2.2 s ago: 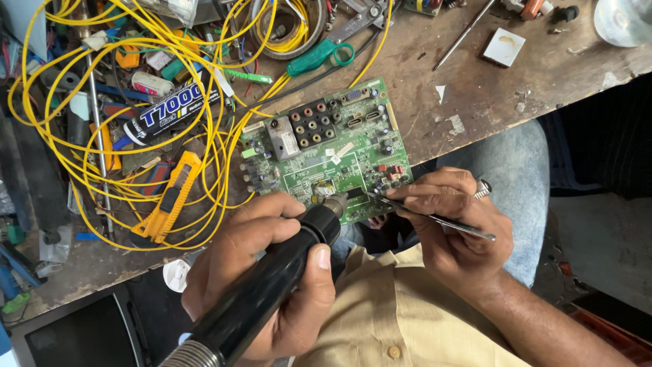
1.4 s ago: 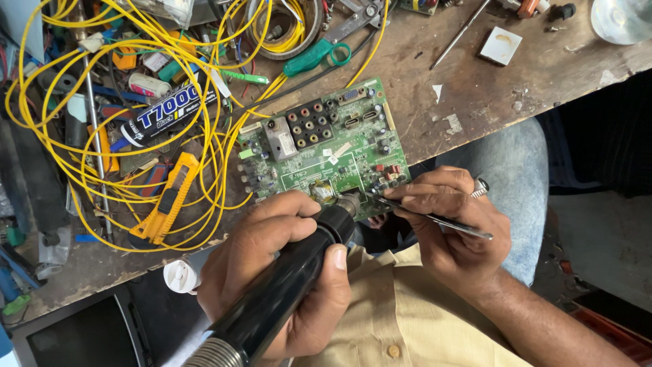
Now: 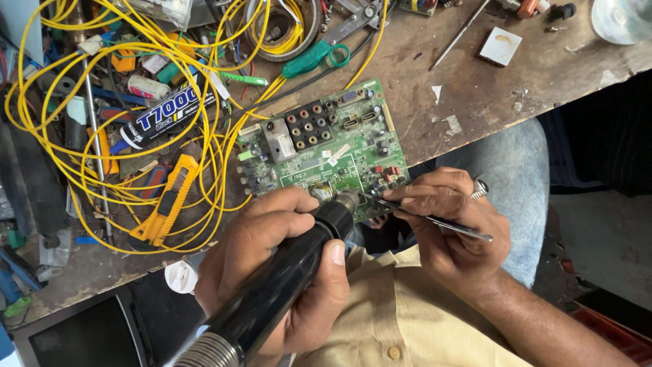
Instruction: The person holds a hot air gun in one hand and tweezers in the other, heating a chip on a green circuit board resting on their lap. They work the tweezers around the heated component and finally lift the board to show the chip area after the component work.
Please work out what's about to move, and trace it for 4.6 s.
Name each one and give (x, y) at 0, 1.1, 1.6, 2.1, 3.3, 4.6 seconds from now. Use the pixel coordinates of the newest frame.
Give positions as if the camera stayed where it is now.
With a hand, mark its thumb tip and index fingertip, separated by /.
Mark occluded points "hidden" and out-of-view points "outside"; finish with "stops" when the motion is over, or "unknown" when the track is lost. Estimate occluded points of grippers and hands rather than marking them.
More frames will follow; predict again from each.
black hot air gun: (277, 280) (272, 283) (273, 283) (278, 285) (270, 284) (254, 290)
left hand: (340, 240)/(298, 216) (335, 245)/(294, 221) (336, 244)/(293, 219) (338, 250)/(298, 222) (334, 245)/(293, 219) (319, 251)/(278, 225)

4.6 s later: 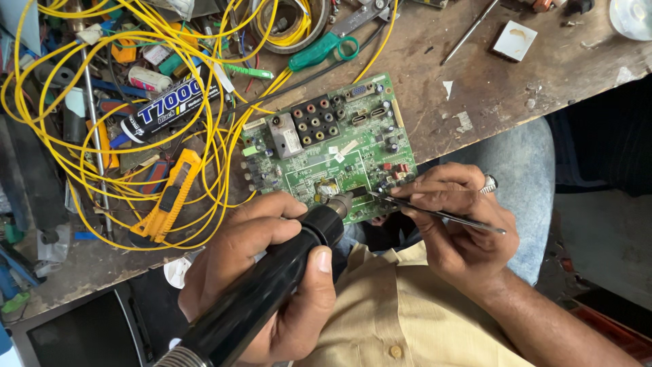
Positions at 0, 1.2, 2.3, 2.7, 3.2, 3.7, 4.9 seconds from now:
black hot air gun: (261, 288) (263, 284) (255, 288) (254, 288) (256, 285) (254, 287) (247, 289)

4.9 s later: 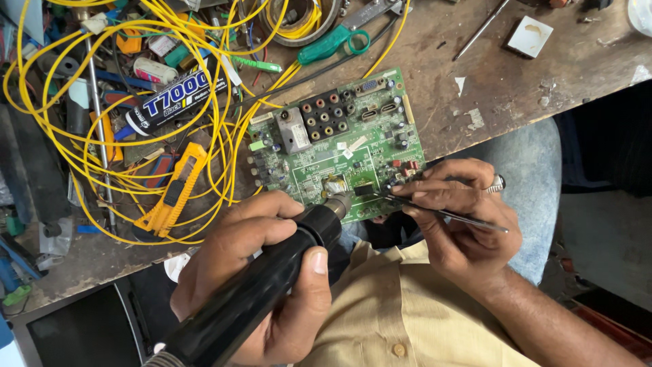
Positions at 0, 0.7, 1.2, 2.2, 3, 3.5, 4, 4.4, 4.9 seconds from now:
black hot air gun: (253, 285) (235, 295) (254, 292) (255, 286) (235, 293) (234, 293) (229, 296) (224, 296) (209, 295)
black tweezers: (443, 212) (440, 219) (448, 219) (459, 213) (446, 213) (448, 227) (449, 218) (449, 211) (440, 212)
small black rectangular chip: (364, 190) (346, 200) (351, 196) (362, 188) (363, 196) (364, 193) (365, 194) (364, 196) (354, 201)
left hand: (321, 250)/(280, 222) (306, 258)/(263, 232) (324, 254)/(279, 225) (325, 251)/(284, 224) (306, 255)/(263, 232) (304, 260)/(261, 236) (298, 263)/(256, 239) (295, 261)/(254, 238) (276, 261)/(239, 237)
right hand: (406, 204)/(421, 201) (404, 210)/(421, 207) (411, 214)/(428, 209) (420, 204)/(439, 197) (411, 213)/(428, 204) (417, 221)/(436, 210) (418, 214)/(435, 202) (417, 208)/(432, 200) (407, 212)/(425, 204)

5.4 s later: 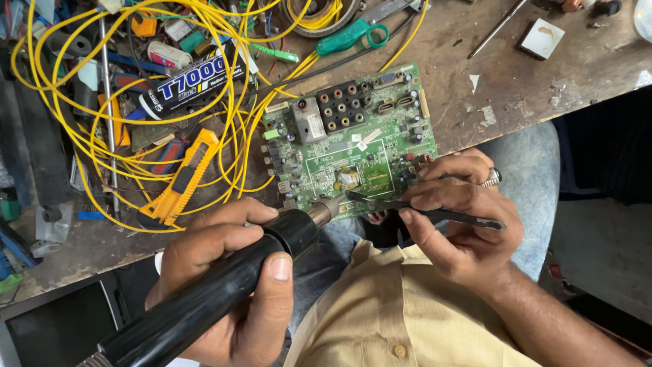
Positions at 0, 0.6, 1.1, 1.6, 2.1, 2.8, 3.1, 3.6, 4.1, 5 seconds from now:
black hot air gun: (214, 286) (211, 285) (211, 280) (239, 273) (246, 261) (250, 260) (254, 257) (244, 251) (228, 266) (211, 265)
black tweezers: (436, 212) (545, 153) (583, 157) (469, 210) (476, 215) (485, 193) (476, 190) stops
small black rectangular chip: (357, 197) (454, 118) (462, 105) stops
left hand: (279, 254)/(242, 229) (276, 251)/(240, 232) (273, 244)/(230, 226) (304, 233)/(267, 210) (313, 223)/(278, 203) (317, 221)/(283, 200) (319, 220)/(285, 198) (315, 210)/(279, 192) (297, 223)/(259, 204) (285, 226)/(253, 213)
right hand: (404, 211)/(419, 204) (507, 143)/(538, 143) (541, 144)/(569, 149) (439, 211)/(461, 198) (447, 215)/(467, 202) (467, 196)/(478, 187) (460, 195)/(471, 186) stops

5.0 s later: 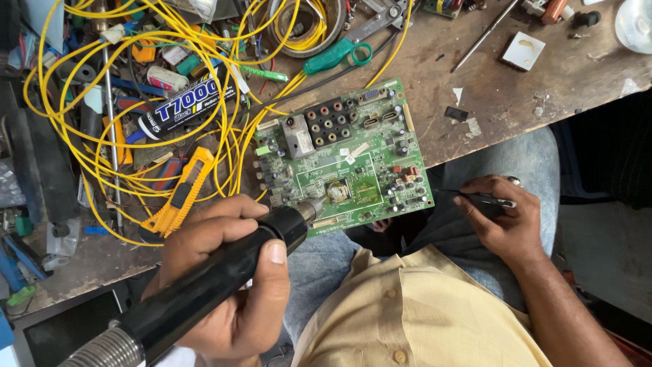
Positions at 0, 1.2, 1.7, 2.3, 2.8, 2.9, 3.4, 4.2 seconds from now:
black hot air gun: (204, 278) (230, 273) (223, 280) (236, 274) (231, 271) (228, 275) (237, 288) (242, 288)
left hand: (277, 239)/(245, 227) (298, 235)/(265, 215) (291, 241)/(254, 220) (305, 238)/(266, 214) (296, 232)/(259, 213) (294, 234)/(256, 216) (306, 247)/(262, 225) (311, 249)/(270, 226)

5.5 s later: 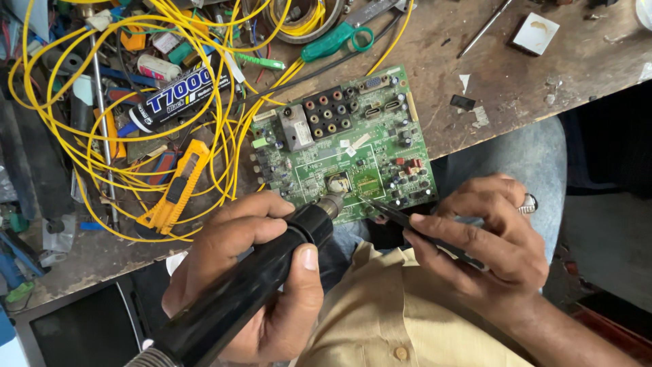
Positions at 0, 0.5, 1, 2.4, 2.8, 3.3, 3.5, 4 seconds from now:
black hot air gun: (240, 286) (241, 285) (238, 288) (239, 290) (232, 288) (218, 279) (218, 274) (230, 270)
black tweezers: (427, 233) (416, 224) (415, 224) (443, 230) (446, 235) (443, 240) (441, 241) (435, 241)
left hand: (310, 245)/(270, 222) (309, 244)/(269, 220) (306, 248)/(265, 225) (309, 244)/(267, 222) (302, 246)/(261, 223) (286, 234)/(246, 215) (287, 230)/(247, 210) (299, 225)/(258, 205)
right hand: (413, 237)/(423, 215) (402, 230)/(412, 209) (399, 225)/(423, 213) (431, 229)/(452, 221) (436, 234)/(458, 225) (432, 240)/(454, 231) (429, 241)/(452, 233) (424, 243)/(446, 233)

